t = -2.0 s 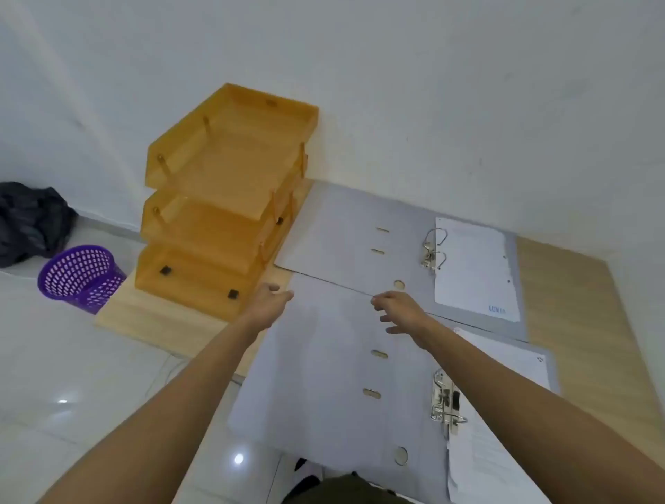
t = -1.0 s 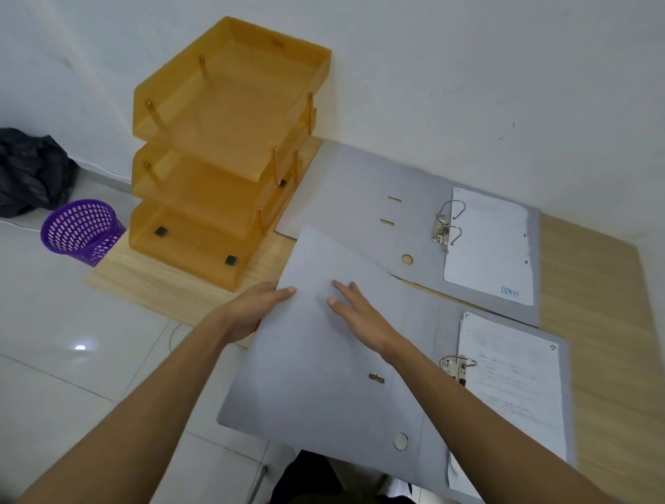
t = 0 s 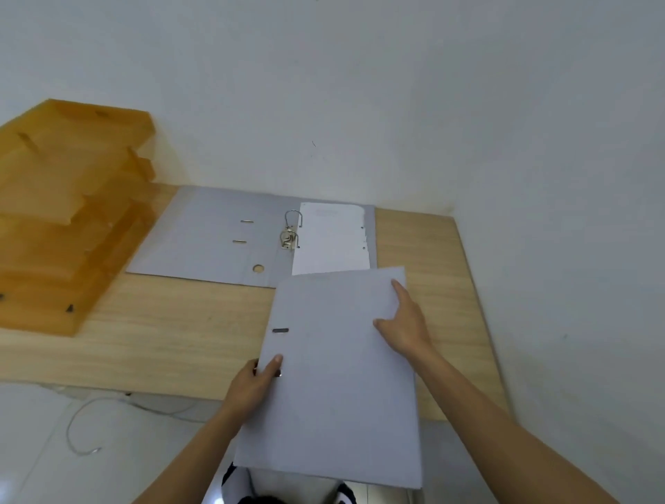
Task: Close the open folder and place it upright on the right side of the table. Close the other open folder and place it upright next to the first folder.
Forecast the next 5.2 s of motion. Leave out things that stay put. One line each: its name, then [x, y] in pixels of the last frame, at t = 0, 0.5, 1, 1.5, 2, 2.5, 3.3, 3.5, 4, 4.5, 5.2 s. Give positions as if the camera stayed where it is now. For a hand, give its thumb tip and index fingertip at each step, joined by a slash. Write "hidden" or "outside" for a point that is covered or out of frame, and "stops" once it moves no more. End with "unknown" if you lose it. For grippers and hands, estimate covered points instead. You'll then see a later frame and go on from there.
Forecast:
grey lever arch folder: [335, 376] [342, 380] [355, 364] [389, 303] [444, 253] [480, 241] [490, 220] [486, 220] [491, 225] stops
left hand: [282, 356]/[276, 366] [299, 366]/[292, 362] [320, 312]/[341, 333] [401, 269]/[412, 272] [434, 277]/[434, 228] [485, 268]/[468, 211] [493, 243]/[484, 199] [494, 245]/[483, 204] [461, 245]/[456, 232] [319, 251]/[323, 250] [190, 265]/[196, 264]
right hand: [381, 321]/[396, 280] [347, 391]/[354, 345] [374, 339]/[387, 325] [411, 250]/[409, 252] [446, 267]/[460, 232] [503, 262]/[507, 245] [499, 251]/[534, 225] [500, 254]/[532, 227] [473, 255]/[470, 245] [348, 261]/[342, 261] [230, 253]/[232, 240]

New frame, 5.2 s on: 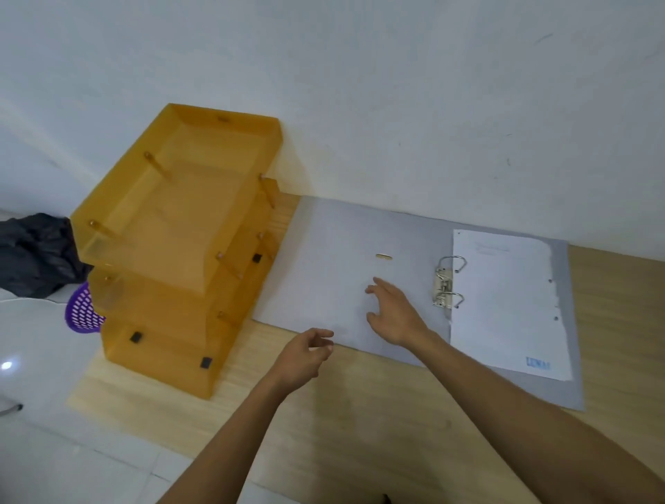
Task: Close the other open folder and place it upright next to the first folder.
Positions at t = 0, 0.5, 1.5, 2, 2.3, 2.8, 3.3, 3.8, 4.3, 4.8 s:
grey lever arch folder: [421, 291] [424, 307] [417, 352] [404, 344] [448, 358] [462, 351] [476, 371] [472, 367] [478, 359] [558, 350]
left hand: [330, 343]/[333, 333] [295, 352]/[289, 329] [260, 350]/[263, 341] [308, 279]/[322, 287] unknown
right hand: [369, 313]/[368, 289] [356, 336]/[364, 290] [294, 346]/[309, 316] [309, 274]/[324, 247] [383, 263]/[389, 236] [537, 316]/[549, 240] [503, 366]/[517, 311] [468, 391]/[489, 347] [499, 338]/[519, 330] [664, 371]/[631, 321]

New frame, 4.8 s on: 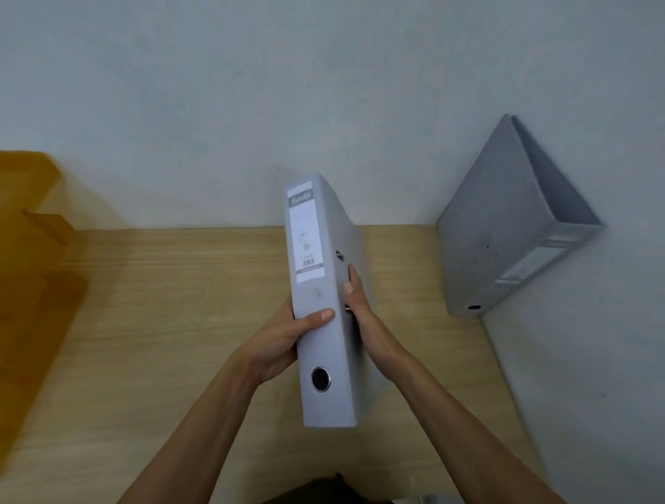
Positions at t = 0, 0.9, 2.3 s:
grey lever arch folder: [330, 299] [480, 270] [484, 226]
left hand: [332, 315]/[335, 289] [470, 338]/[450, 261] [479, 287]/[460, 240]
right hand: [340, 282]/[349, 261] [488, 324]/[497, 282] [501, 274]/[505, 281]

